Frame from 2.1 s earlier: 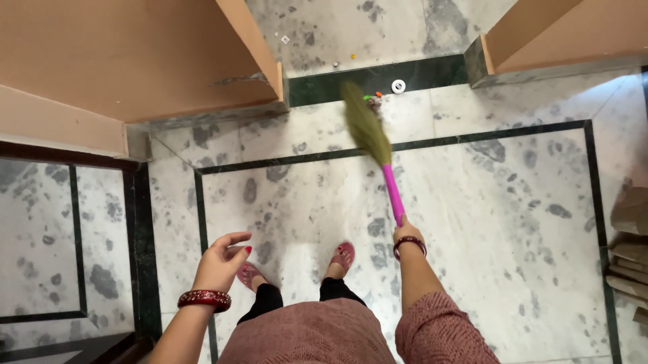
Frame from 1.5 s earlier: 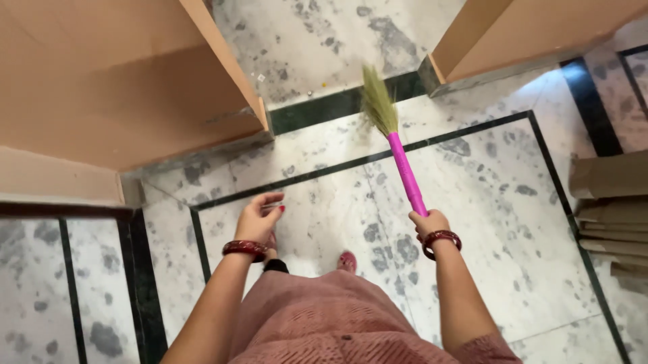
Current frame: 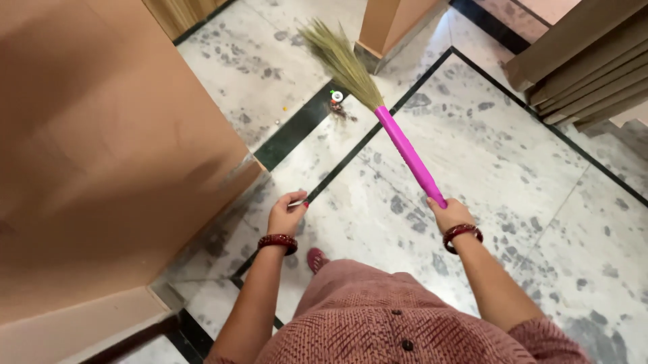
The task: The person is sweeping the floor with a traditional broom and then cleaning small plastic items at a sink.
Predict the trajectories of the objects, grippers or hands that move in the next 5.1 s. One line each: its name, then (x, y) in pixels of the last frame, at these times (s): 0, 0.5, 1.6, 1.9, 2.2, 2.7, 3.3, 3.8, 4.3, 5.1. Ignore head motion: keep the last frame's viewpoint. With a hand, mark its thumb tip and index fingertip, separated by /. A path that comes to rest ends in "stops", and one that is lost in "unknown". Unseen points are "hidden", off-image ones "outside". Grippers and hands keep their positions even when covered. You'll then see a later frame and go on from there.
grass broom with pink handle: (380, 109) (407, 159) (343, 218) (314, 176) (322, 143) (357, 126) (331, 189) (343, 129) (346, 75) (359, 41)
left hand: (306, 208)/(304, 197) (335, 243)/(334, 229) (268, 189)/(274, 178) (259, 181)/(264, 173) (251, 177)/(256, 169) (258, 176)/(264, 167) (250, 179)/(255, 170) (248, 187)/(254, 177) (305, 143)/(308, 136) (370, 62)/(369, 66)
right hand: (428, 204)/(440, 217) (444, 255)/(448, 271) (339, 257)/(332, 271) (303, 207)/(298, 215) (314, 176)/(310, 185) (356, 200)/(360, 220) (330, 228)/(326, 240) (342, 167)/(342, 176) (357, 140)/(358, 157) (430, 115)/(428, 120)

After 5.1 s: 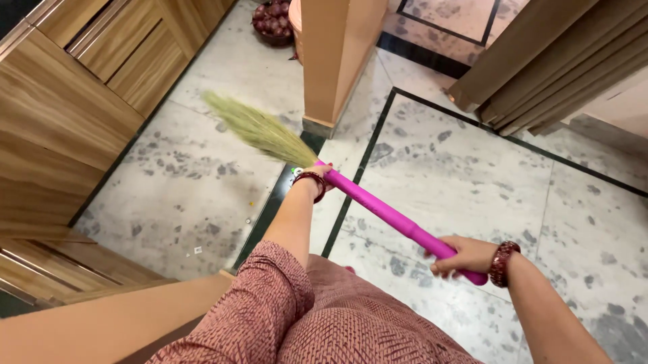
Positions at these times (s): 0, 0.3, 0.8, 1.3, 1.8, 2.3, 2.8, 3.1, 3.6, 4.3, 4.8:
grass broom with pink handle: (318, 166) (347, 177) (331, 148) (335, 174) (367, 178) (350, 184) (337, 171) (351, 160) (370, 168) (331, 176) (331, 176)
left hand: (331, 165)/(331, 166) (356, 177)/(367, 181) (316, 163)/(328, 162) (272, 136)/(278, 142) (220, 127)/(226, 132) (228, 163)/(219, 170) (231, 181)/(226, 184) (255, 194)/(252, 188) (285, 213)/(285, 211) (281, 206)/(281, 204) (282, 202)/(283, 200)
right hand: (432, 268)/(426, 258) (342, 172)/(359, 149) (338, 176)/(339, 142) (345, 206)/(341, 175) (376, 210)/(375, 181) (360, 208)/(370, 181) (347, 198)/(353, 169) (356, 186)/(360, 159) (373, 187)/(377, 168) (326, 175)/(327, 174) (309, 179)/(310, 178)

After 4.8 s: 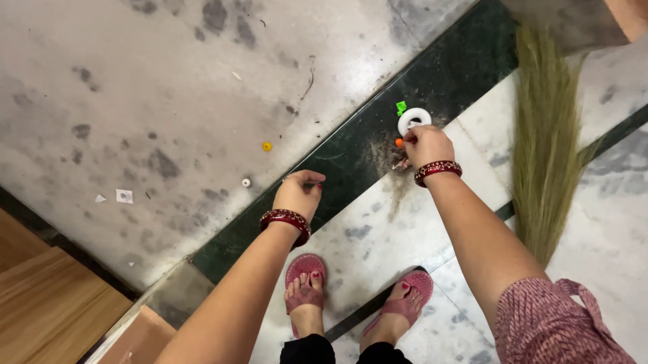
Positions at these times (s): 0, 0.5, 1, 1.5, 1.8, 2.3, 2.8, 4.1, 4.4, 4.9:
white plastic ring: (414, 122) (414, 122) (414, 122) (411, 120) (425, 112) (380, 139) hidden (327, 158) (331, 181) (340, 236)
small orange plastic piece: (399, 143) (396, 138) (366, 160) (323, 187) (318, 174) hidden hidden hidden hidden hidden
small yellow bead: (267, 146) (267, 146) (267, 146) (267, 146) (267, 146) (267, 146) (267, 146) (267, 146) (257, 145) (297, 185)
small blue and white wrapper: (415, 122) (415, 122) (415, 122) (415, 122) (410, 114) (371, 63) stops
left hand: (318, 187)/(323, 179) (338, 178)/(342, 170) (363, 145)/(375, 142) (333, 163)/(332, 154) (330, 178)/(335, 158) (373, 152)/(365, 141) (354, 153)/(347, 136) (233, 199)/(233, 193) (237, 186)/(228, 180) (239, 204)/(239, 203)
right hand: (405, 143)/(407, 140) (397, 148)/(404, 139) (390, 147)/(391, 135) (424, 118)/(437, 114) (421, 119)/(442, 113) (375, 149)/(378, 120) (335, 116)/(350, 108) (301, 129)/(301, 120) (254, 148)/(249, 135) (265, 156)/(260, 142)

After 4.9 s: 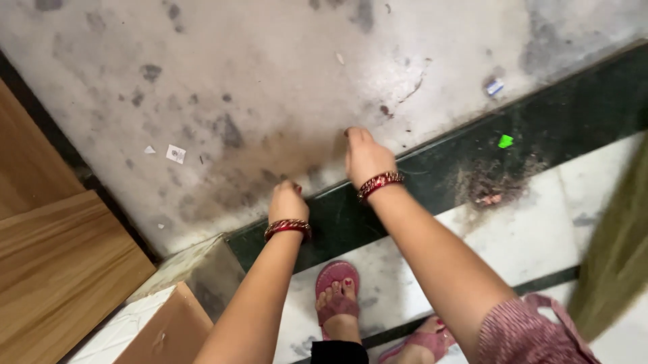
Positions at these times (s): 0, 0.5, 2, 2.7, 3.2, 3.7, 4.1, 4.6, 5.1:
white plastic ring: (484, 277) outside hidden hidden hidden hidden hidden outside outside
small yellow bead: (414, 199) outside hidden hidden hidden hidden hidden hidden outside
left hand: (297, 188)/(296, 187) (378, 337)/(404, 349) unknown
right hand: (351, 148)/(349, 132) (612, 318)/(579, 358) unknown

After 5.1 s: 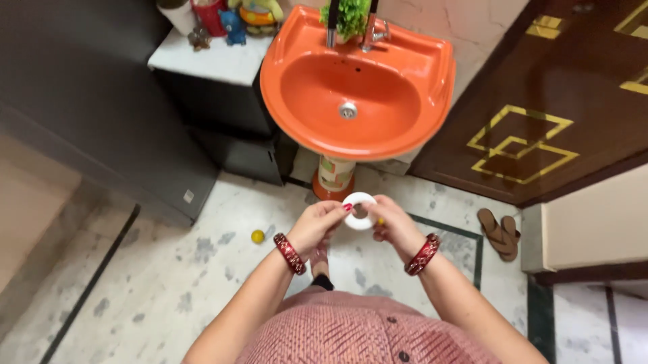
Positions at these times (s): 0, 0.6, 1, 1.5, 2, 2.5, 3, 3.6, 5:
white plastic ring: (359, 210) (347, 86) (338, 88) (326, 88) (313, 82) (340, 76) (339, 90) (322, 61) (315, 79)
small yellow bead: (381, 220) (362, 143) (353, 107) (345, 72) hidden hidden hidden hidden hidden
left hand: (345, 209)/(348, 215) (336, 90)/(334, 101) (328, 94)/(329, 100) (330, 99)/(328, 97) (308, 97)/(310, 101) (331, 91)/(332, 98) (329, 92)/(333, 98) (321, 61)/(325, 71) (318, 87)/(316, 87)
right hand: (365, 209)/(360, 210) (392, 55)/(398, 51) (379, 46)/(386, 48) (345, 83)/(341, 82) (323, 74)/(322, 83) (361, 78)/(357, 82) (371, 60)/(367, 65) (328, 64)/(329, 75) (384, 24)/(390, 31)

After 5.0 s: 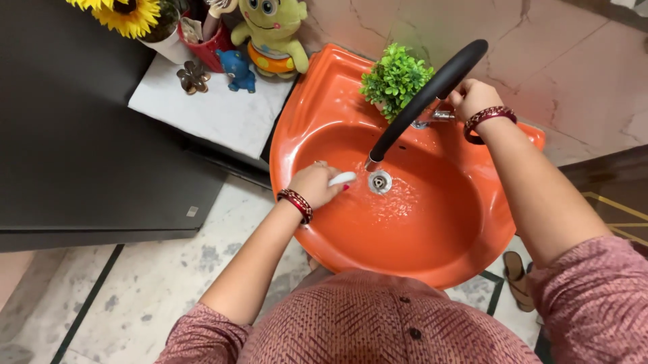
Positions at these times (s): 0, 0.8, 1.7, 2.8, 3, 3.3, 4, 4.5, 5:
white plastic ring: (342, 179) (351, 194) (234, 109) (234, 109) (234, 109) hidden hidden hidden hidden
small yellow bead: hidden (400, 202) hidden (235, 111) (235, 111) hidden hidden hidden hidden
left hand: (344, 187)/(342, 179) (350, 204)/(346, 195) (230, 117)/(226, 91) (348, 278)/(369, 256) outside/(380, 361) outside outside outside outside
right hand: (452, 92)/(458, 97) (392, 204)/(389, 192) (256, 124)/(250, 118) (365, 329)/(383, 312) outside outside outside outside outside

